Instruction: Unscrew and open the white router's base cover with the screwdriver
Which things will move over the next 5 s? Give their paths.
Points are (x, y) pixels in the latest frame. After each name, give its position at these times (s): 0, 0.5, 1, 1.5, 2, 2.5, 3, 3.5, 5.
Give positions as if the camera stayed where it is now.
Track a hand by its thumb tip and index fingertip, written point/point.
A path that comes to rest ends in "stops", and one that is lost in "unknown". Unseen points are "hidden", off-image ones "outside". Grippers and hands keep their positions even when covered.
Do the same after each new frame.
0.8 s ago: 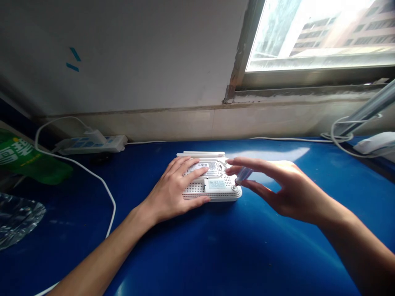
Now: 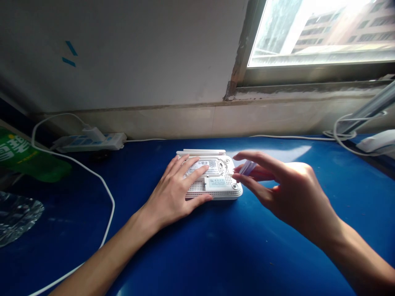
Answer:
white router: (207, 175) (207, 175) (207, 175) (207, 175) (208, 175) (212, 177) (196, 167) (206, 176) (205, 173)
clear-handled screwdriver: (245, 171) (243, 172) (243, 172) (274, 149) (264, 158) (269, 156) (278, 149) (269, 152) (254, 165)
small black screw: (254, 179) (254, 179) (254, 179) (254, 179) (255, 180) (255, 179) (256, 174) (247, 181) (225, 190)
left hand: (210, 195)/(208, 167) (210, 194)/(208, 165) (210, 193)/(208, 165) (208, 199)/(207, 165) (201, 199)/(206, 162) (200, 198)/(211, 172) (201, 181)/(190, 158) (214, 219)/(208, 178) (216, 205)/(213, 172)
right hand: (237, 175)/(234, 159) (239, 182)/(231, 152) (234, 179)/(232, 156) (262, 152)/(271, 127) (257, 163)/(257, 139) (260, 161)/(263, 135) (268, 149)/(276, 125) (262, 151)/(270, 127) (243, 170)/(256, 139)

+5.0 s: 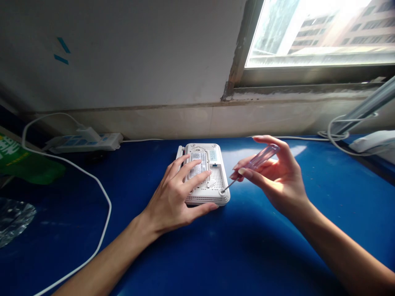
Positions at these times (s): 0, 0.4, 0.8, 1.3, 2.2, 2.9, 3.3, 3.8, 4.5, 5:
clear-handled screwdriver: (251, 166) (252, 167) (251, 162) (252, 162) (256, 158) (256, 157) (256, 156) (255, 159) (231, 184) (234, 179)
small black screw: (222, 192) (219, 193) (210, 183) (209, 180) (219, 188) hidden hidden hidden hidden hidden
left hand: (213, 205)/(210, 173) (220, 195)/(222, 196) (206, 185)/(212, 183) (203, 181)/(211, 179) (217, 189)/(219, 185) (226, 191)/(229, 193) (227, 193)/(231, 191) (218, 200)/(221, 186) (205, 206)/(208, 175) (206, 205)/(209, 176)
right hand: (240, 172)/(253, 141) (240, 172)/(256, 140) (240, 165)/(257, 137) (241, 166)/(257, 136) (246, 159)/(259, 132) (247, 157)/(259, 133) (248, 157)/(258, 132) (245, 159)/(257, 134) (220, 193)/(226, 162) (230, 186)/(229, 156)

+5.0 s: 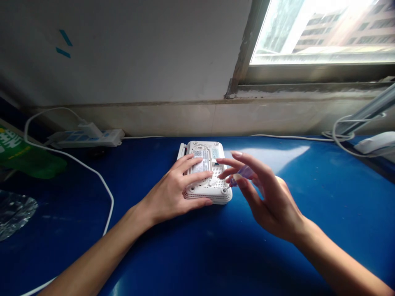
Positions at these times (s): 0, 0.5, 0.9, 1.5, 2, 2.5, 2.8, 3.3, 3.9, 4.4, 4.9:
right hand: (233, 185)/(233, 153) (232, 185)/(227, 155) (232, 175)/(232, 156) (242, 175)/(230, 154) (240, 178)/(228, 160) (238, 176)/(232, 163) (246, 173)/(234, 155) (244, 174)/(233, 154) (233, 177)/(229, 168) (234, 179)/(230, 168) (233, 176)/(230, 164)

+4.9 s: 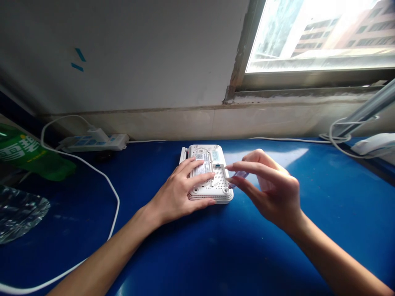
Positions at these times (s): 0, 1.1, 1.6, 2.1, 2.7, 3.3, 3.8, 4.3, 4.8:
clear-handled screwdriver: (236, 178) (231, 177) (229, 174) (229, 177) (229, 177) (231, 178) stops
right hand: (230, 176)/(226, 164) (236, 178)/(222, 160) (233, 177)/(220, 159) (223, 178)/(217, 166) (225, 180)/(220, 163) (223, 178)/(224, 166) (228, 181)/(222, 166) (229, 180)/(225, 169) (226, 184)/(229, 161)

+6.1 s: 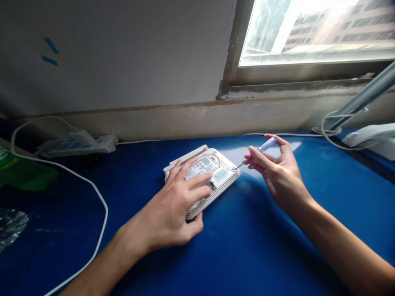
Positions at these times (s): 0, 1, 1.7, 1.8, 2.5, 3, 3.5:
white router: (201, 180) (205, 176) (238, 165) (234, 157) (196, 168) (205, 171) (206, 171)
clear-handled screwdriver: (256, 153) (243, 166) (246, 165) (247, 164) (241, 162) (246, 162) (246, 163)
left hand: (199, 212)/(210, 204) (228, 209)/(241, 161) (260, 185)/(254, 114) (249, 174)/(235, 106) (179, 200)/(175, 148) (190, 198)/(186, 160) (198, 194)/(195, 164)
right hand: (249, 147)/(264, 135) (256, 170)/(233, 166) (252, 170)/(237, 151) (251, 170)/(236, 150) (240, 170)/(238, 154) (239, 169)/(242, 165) (240, 170)/(241, 165)

